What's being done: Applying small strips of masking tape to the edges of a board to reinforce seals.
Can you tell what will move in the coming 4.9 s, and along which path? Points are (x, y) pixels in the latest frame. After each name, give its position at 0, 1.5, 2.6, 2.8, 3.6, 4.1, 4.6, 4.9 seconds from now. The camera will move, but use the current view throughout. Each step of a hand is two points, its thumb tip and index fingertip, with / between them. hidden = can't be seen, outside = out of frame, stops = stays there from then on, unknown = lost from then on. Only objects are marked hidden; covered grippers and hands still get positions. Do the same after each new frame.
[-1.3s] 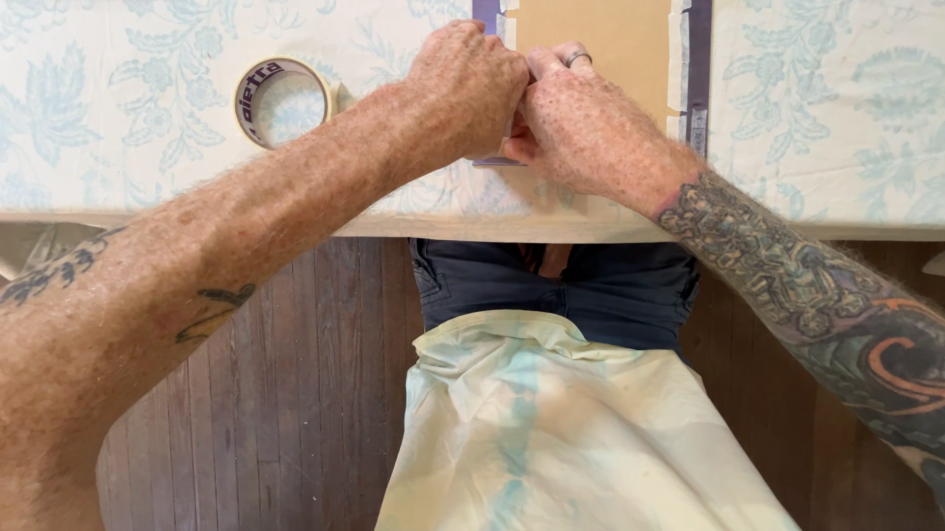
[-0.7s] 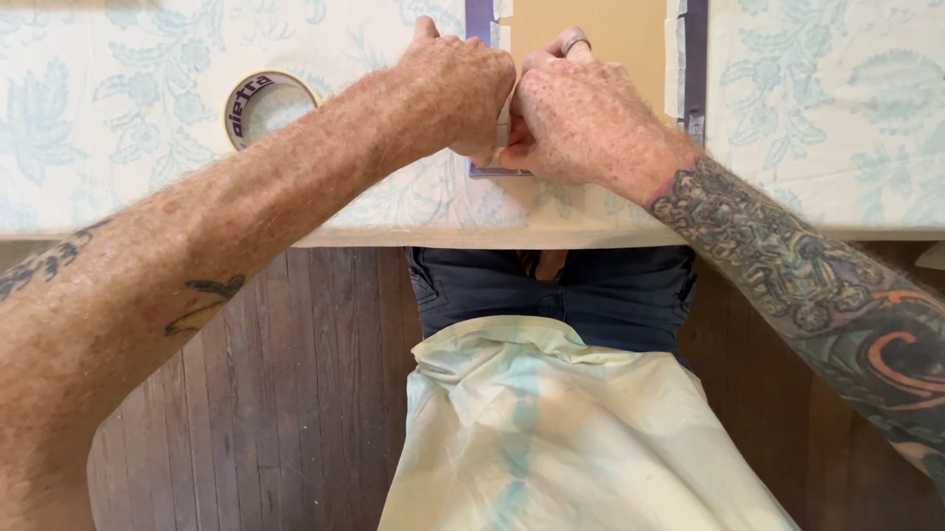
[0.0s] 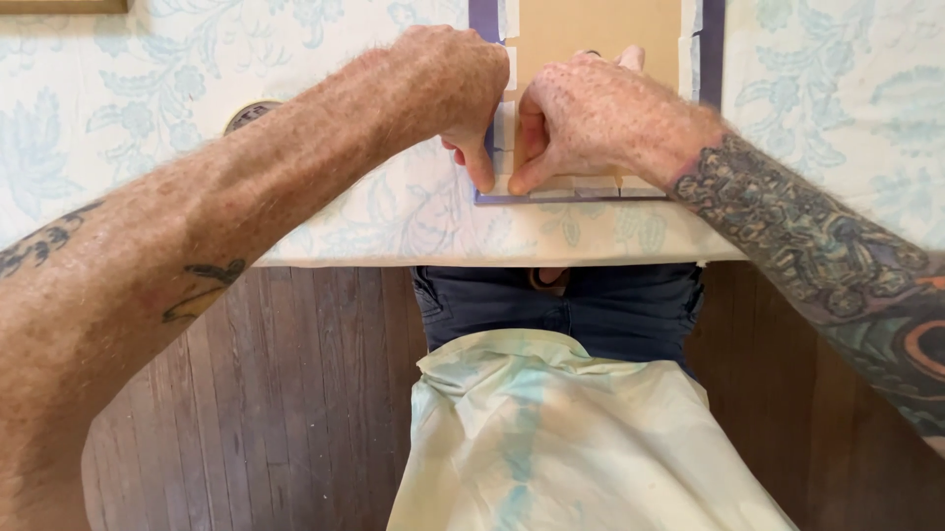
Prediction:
brown board with purple taped edges: (598, 44) (598, 44) (598, 44) (598, 44) (598, 44) (612, 26) (597, 15) (597, 15)
left hand: (490, 202)/(457, 157) (476, 156)/(464, 132) (541, 261)/(509, 166) (538, 256)/(511, 164) (507, 247)/(443, 144) (493, 225)/(461, 159) (475, 234)/(420, 151) (348, 217)/(290, 147)
right hand: (516, 197)/(539, 167) (528, 186)/(554, 158) (541, 167)/(559, 151) (509, 178)/(542, 149) (748, 185)/(757, 122) (810, 194)/(816, 115) (766, 203)/(764, 128) (758, 190)/(743, 168)

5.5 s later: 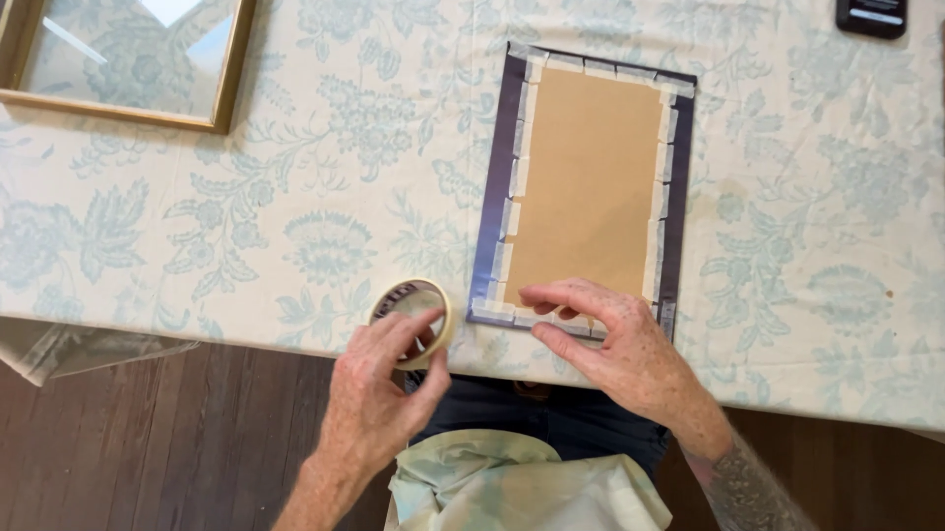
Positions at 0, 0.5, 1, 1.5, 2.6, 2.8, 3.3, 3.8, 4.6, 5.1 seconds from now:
masking tape roll: (411, 322) (390, 306) stops
left hand: (443, 352)/(442, 309) (511, 160)/(494, 101) (550, 110)/(513, 54) (536, 105)/(511, 38) (539, 143)/(527, 64) (533, 166)/(529, 90) (586, 177)/(597, 109) (646, 160)/(647, 91) (617, 148)/(608, 42) (421, 353)/(426, 317)
right hand: (535, 330)/(518, 297) (580, 107)/(560, 67) (575, 93)/(548, 71) (569, 86)/(544, 44) (570, 106)/(546, 103) (556, 150)/(532, 118) (720, 172)/(699, 142) (693, 133)/(666, 110) (770, 121)/(753, 83) (615, 295)/(597, 263)

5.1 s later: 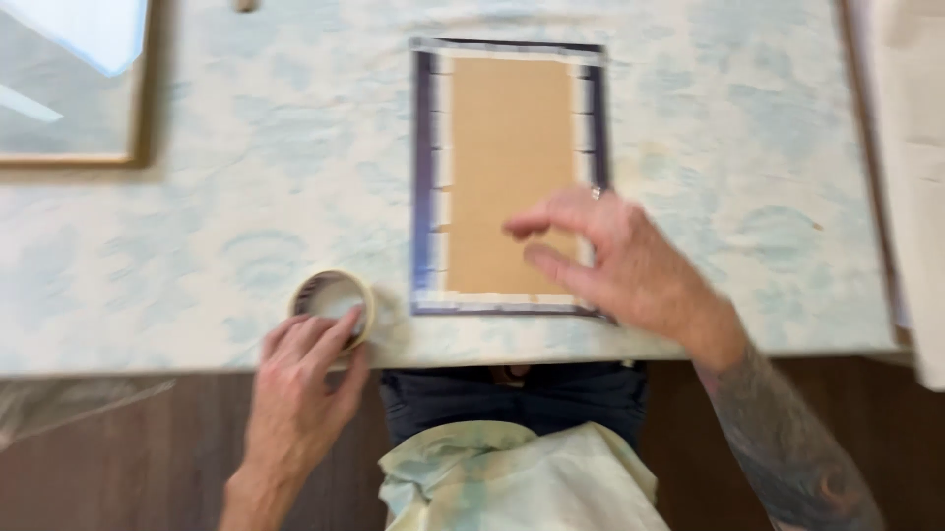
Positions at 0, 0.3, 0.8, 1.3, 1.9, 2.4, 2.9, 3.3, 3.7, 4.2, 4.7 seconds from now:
masking tape roll: (331, 310) (344, 330) (346, 331) (360, 320) (396, 344) (521, 312) (507, 339) (479, 391) (220, 316) (274, 288) (274, 288)
short masking tape strip: hidden hidden hidden (417, 306) (518, 314) (593, 319) (586, 358) (524, 364) (393, 506) (585, 422) (667, 335)
left hand: (362, 348)/(362, 312) (365, 369)/(362, 326) (372, 359)/(365, 317) (403, 327)/(407, 306) (454, 355)/(441, 363) (579, 323)/(562, 322) (553, 353)/(548, 363) (503, 367)/(498, 378) (284, 308)/(277, 304) (433, 327)/(441, 313) (604, 315)/(611, 317)
right hand: (528, 259)/(508, 232) (385, 339)/(371, 271) (393, 311)/(385, 282) (408, 323)/(408, 279) (479, 345)/(481, 322) (610, 325)/(648, 331) (566, 363)/(575, 331) (516, 367)/(524, 357) (444, 517)/(372, 519) (582, 436)/(596, 380) (648, 363)/(705, 316)

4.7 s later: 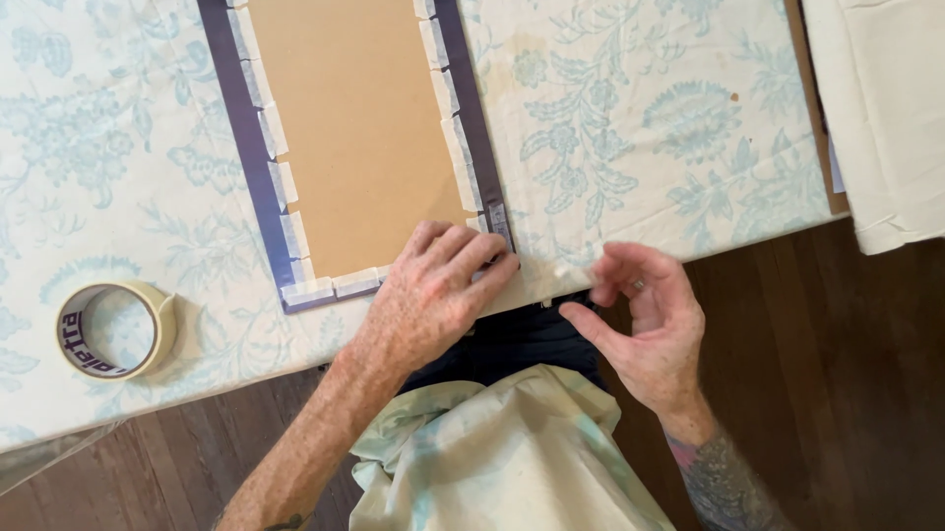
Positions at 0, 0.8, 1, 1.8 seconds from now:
short masking tape strip: (573, 274) (500, 200) (507, 185) (509, 185)
left hand: (501, 268)/(508, 268) (498, 262)/(495, 256) (496, 265)/(498, 247) (496, 259)/(504, 244)
right hand: (559, 309)/(609, 245) (513, 266)/(523, 227) (521, 255)/(539, 203) (525, 252)/(552, 189)

